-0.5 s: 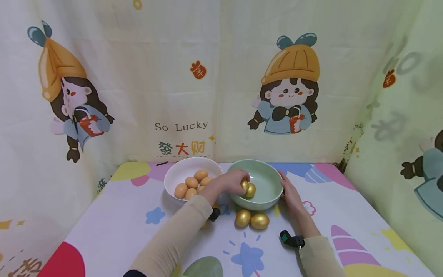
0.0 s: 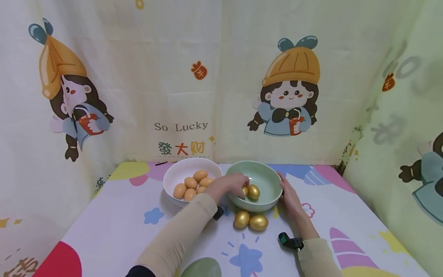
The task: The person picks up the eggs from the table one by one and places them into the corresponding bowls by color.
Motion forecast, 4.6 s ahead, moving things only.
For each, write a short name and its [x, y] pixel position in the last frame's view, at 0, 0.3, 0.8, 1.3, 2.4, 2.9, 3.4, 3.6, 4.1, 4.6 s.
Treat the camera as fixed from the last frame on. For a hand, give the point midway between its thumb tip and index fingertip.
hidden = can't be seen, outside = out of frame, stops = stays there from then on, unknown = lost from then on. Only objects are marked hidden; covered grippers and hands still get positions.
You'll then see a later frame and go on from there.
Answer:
golden egg: [198, 216] [198, 216] [198, 216] [198, 216] [198, 216] [198, 216] [198, 216] [198, 216] [197, 222] [197, 229]
left hand: [244, 195] [245, 196] [246, 196] [247, 197] [243, 181] [223, 192] [206, 218] [203, 222] [199, 227] [201, 232]

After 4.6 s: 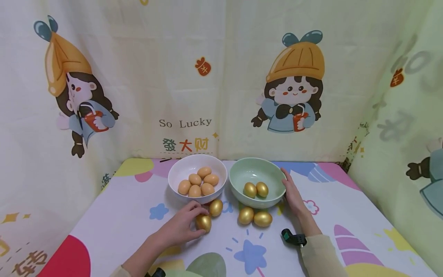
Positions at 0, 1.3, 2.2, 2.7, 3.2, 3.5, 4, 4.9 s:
golden egg: [204, 223] [212, 223] [240, 181] [244, 178] [245, 182] [246, 186] [248, 189] [248, 189]
left hand: [206, 227] [214, 228] [243, 184] [246, 181] [246, 186] [248, 188] [250, 192] [253, 187]

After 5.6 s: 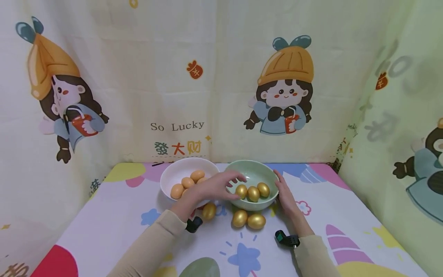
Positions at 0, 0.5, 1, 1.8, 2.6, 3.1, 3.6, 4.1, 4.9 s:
golden egg: [239, 219] [239, 219] [239, 219] [240, 225] [237, 228] [235, 222] [233, 202] [233, 186] [237, 179]
left hand: [243, 192] [239, 206] [239, 224] [243, 232] [242, 233] [239, 227] [236, 206] [236, 189] [239, 181]

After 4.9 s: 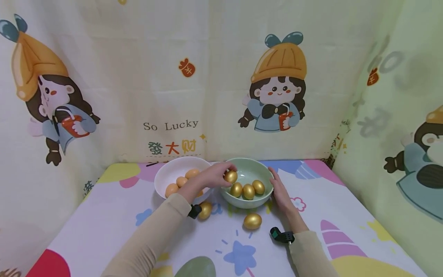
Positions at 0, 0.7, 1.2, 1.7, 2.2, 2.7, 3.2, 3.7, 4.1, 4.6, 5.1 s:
golden egg: [230, 177] [231, 180] [232, 184] [233, 186] [229, 183] stops
left hand: [234, 179] [232, 182] [233, 185] [234, 189] [239, 185] [243, 190] [245, 203] [245, 218] [250, 229] [252, 230] [256, 228]

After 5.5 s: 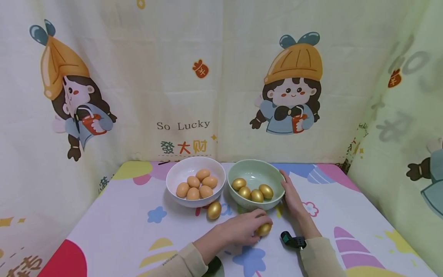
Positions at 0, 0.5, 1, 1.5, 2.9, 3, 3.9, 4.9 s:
golden egg: [263, 229] [264, 234] [262, 237] [266, 229] [253, 189] [253, 191] [254, 194] [253, 196]
left hand: [266, 235] [272, 242] [268, 243] [271, 236] [258, 194] [258, 195] stops

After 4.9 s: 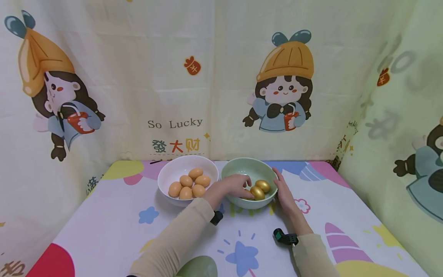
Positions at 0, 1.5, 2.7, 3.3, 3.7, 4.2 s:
golden egg: [208, 210] [208, 210] [208, 211] [209, 214] [215, 211] [220, 199]
left hand: [252, 194] [232, 197] [211, 215] [211, 217] [218, 214] [223, 202]

